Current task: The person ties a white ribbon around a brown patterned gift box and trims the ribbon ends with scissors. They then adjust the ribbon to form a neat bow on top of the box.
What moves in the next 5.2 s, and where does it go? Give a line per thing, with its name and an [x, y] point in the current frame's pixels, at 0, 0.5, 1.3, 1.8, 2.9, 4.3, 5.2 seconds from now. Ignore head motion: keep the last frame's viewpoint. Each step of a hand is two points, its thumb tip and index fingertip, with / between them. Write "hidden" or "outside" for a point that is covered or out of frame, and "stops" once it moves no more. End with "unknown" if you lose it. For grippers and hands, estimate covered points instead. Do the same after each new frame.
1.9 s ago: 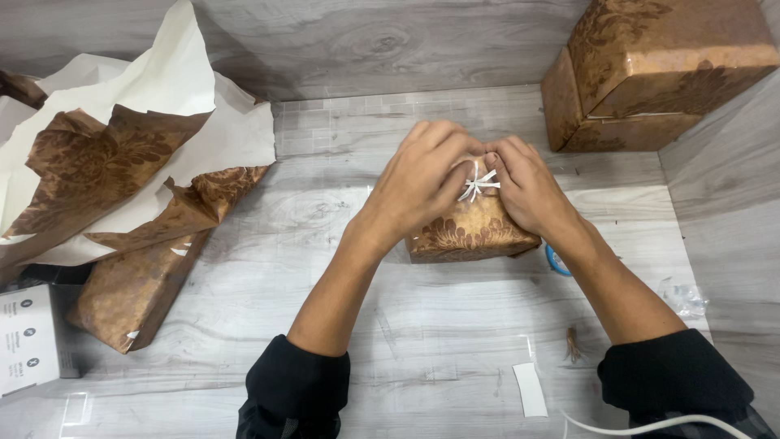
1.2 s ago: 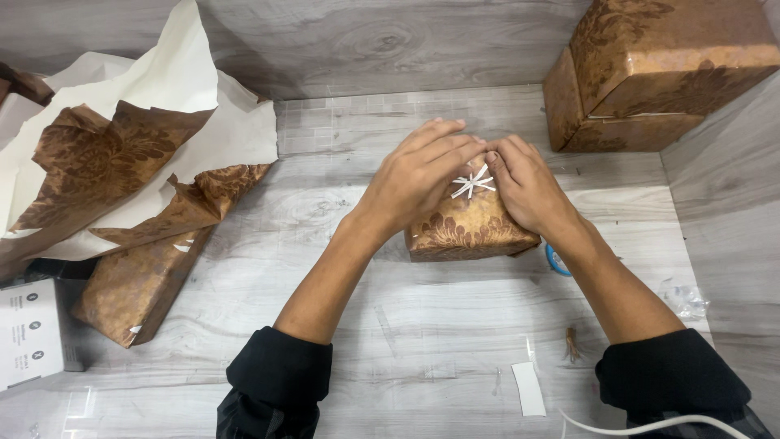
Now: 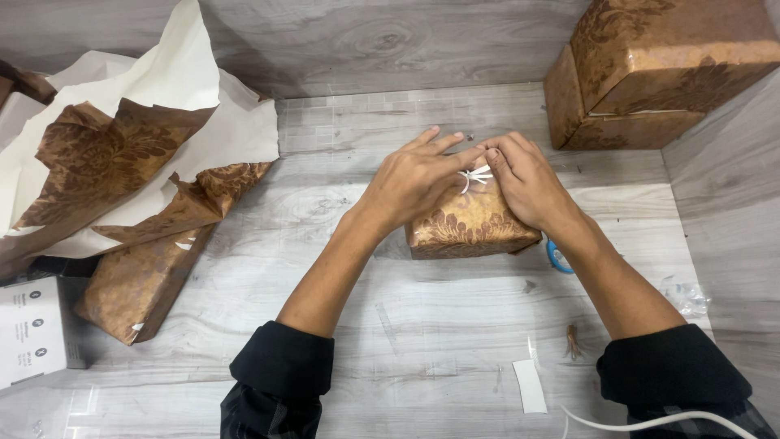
left hand: [467, 183]/[485, 151] [435, 198]/[444, 112] [464, 200]/[474, 181] [470, 195]/[482, 173] [466, 190]/[473, 183] [464, 179]/[469, 170] [467, 177]/[468, 170]
right hand: [490, 149]/[483, 149] [491, 148]/[480, 148] [494, 148]/[484, 149] [495, 151]/[487, 150] [493, 151]/[484, 150] [479, 178]/[477, 151] [480, 178]/[479, 152]

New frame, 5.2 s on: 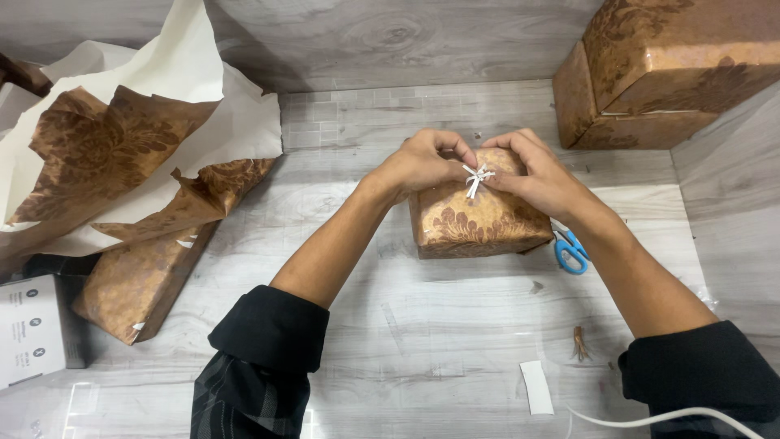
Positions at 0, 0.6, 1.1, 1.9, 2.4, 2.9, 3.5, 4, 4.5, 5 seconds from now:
left hand: [471, 177]/[472, 169] [469, 176]/[472, 169] [470, 175]/[475, 168] [482, 167]/[485, 162] [482, 182]/[464, 169] [473, 177]/[470, 164] [480, 177]/[477, 170] [478, 195]/[480, 189] [489, 184]/[482, 178] [487, 184]/[481, 176]

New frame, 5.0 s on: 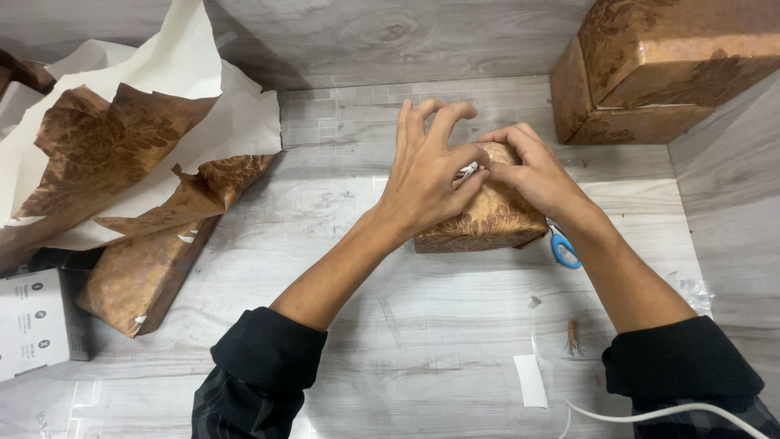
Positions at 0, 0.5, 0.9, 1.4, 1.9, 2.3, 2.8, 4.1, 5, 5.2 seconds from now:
left hand: [484, 178]/[478, 169] [489, 185]/[481, 171] [474, 171]/[479, 154] [467, 135]/[469, 130] [477, 156]/[476, 137] [472, 156]/[483, 156] [475, 147]/[478, 150] [486, 142]/[494, 139] [442, 145]/[443, 116] [446, 149]/[448, 135]
right hand: [484, 173]/[479, 148] [484, 167]/[480, 147] [486, 172]/[481, 146] [487, 173]/[479, 147] [486, 169]/[480, 147] [488, 169]/[481, 146] [487, 167]/[483, 146] [485, 167]/[485, 149] [498, 148]/[507, 102] [500, 150]/[510, 116]

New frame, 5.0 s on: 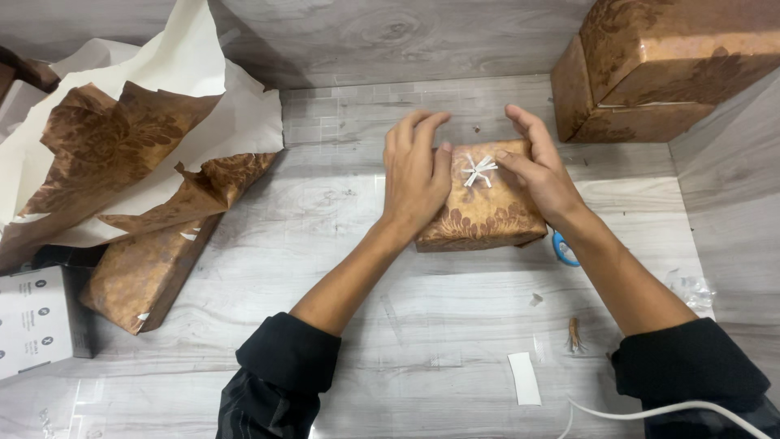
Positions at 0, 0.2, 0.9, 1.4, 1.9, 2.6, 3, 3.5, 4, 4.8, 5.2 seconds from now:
brown and white fringed paper bow: [574, 334] [574, 334] [574, 334] [559, 265] [541, 178] [528, 149] [524, 148] stops
left hand: [444, 148]/[444, 120] [448, 152]/[449, 138] [450, 141]/[457, 127] [483, 139]/[494, 132] [502, 167]/[518, 148] [515, 162]/[517, 150] [515, 167]/[514, 147] [509, 166]/[509, 152] stops
right hand: [499, 151]/[507, 106] [500, 153]/[511, 119] [574, 155]/[564, 138] [559, 316]/[572, 319] [570, 161]/[560, 164] [543, 158]/[532, 155] [531, 166]/[530, 153] [553, 159]/[551, 144] [545, 159]/[548, 147] [539, 164]/[547, 155] [536, 167]/[544, 158]

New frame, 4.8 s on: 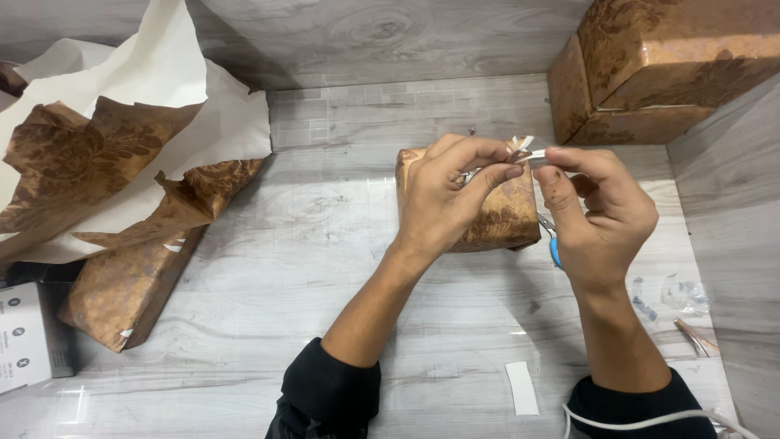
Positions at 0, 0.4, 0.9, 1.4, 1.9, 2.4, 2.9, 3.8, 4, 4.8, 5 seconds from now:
brown and white fringed paper bow: [523, 151] [524, 156] [522, 162] [525, 161] [523, 157] [527, 165] [522, 157] [515, 179] [523, 175] [531, 160] [526, 165]
right hand: [544, 169]/[552, 159] [541, 172]/[549, 162] [533, 173]/[542, 166] [540, 173]/[544, 170] [557, 176]/[543, 172] [546, 172]/[532, 179] [545, 172]/[536, 171] [520, 193]/[528, 159] [509, 178]/[519, 156] [524, 171]/[528, 151] [523, 170]/[526, 155]

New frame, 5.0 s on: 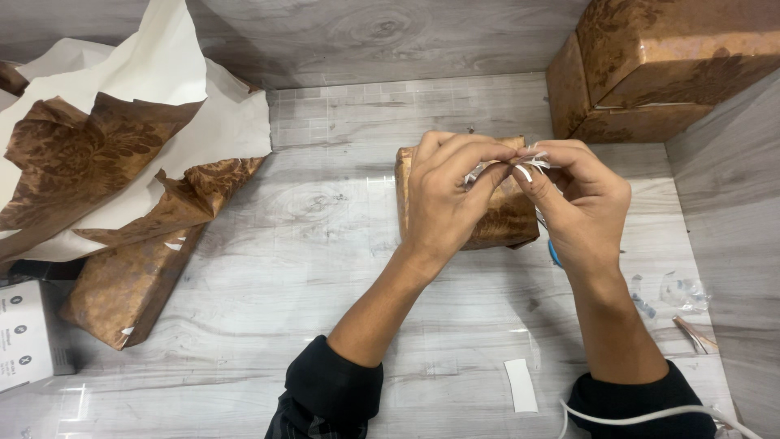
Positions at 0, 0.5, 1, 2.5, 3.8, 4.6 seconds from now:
brown and white fringed paper bow: [526, 163] [522, 152] [538, 150] [526, 151] [523, 149] [512, 162]
right hand: [523, 168]/[526, 154] [527, 164]/[529, 151] [528, 161]/[533, 149] [528, 166]/[532, 151] [523, 171]/[528, 157] [544, 167]/[542, 143]

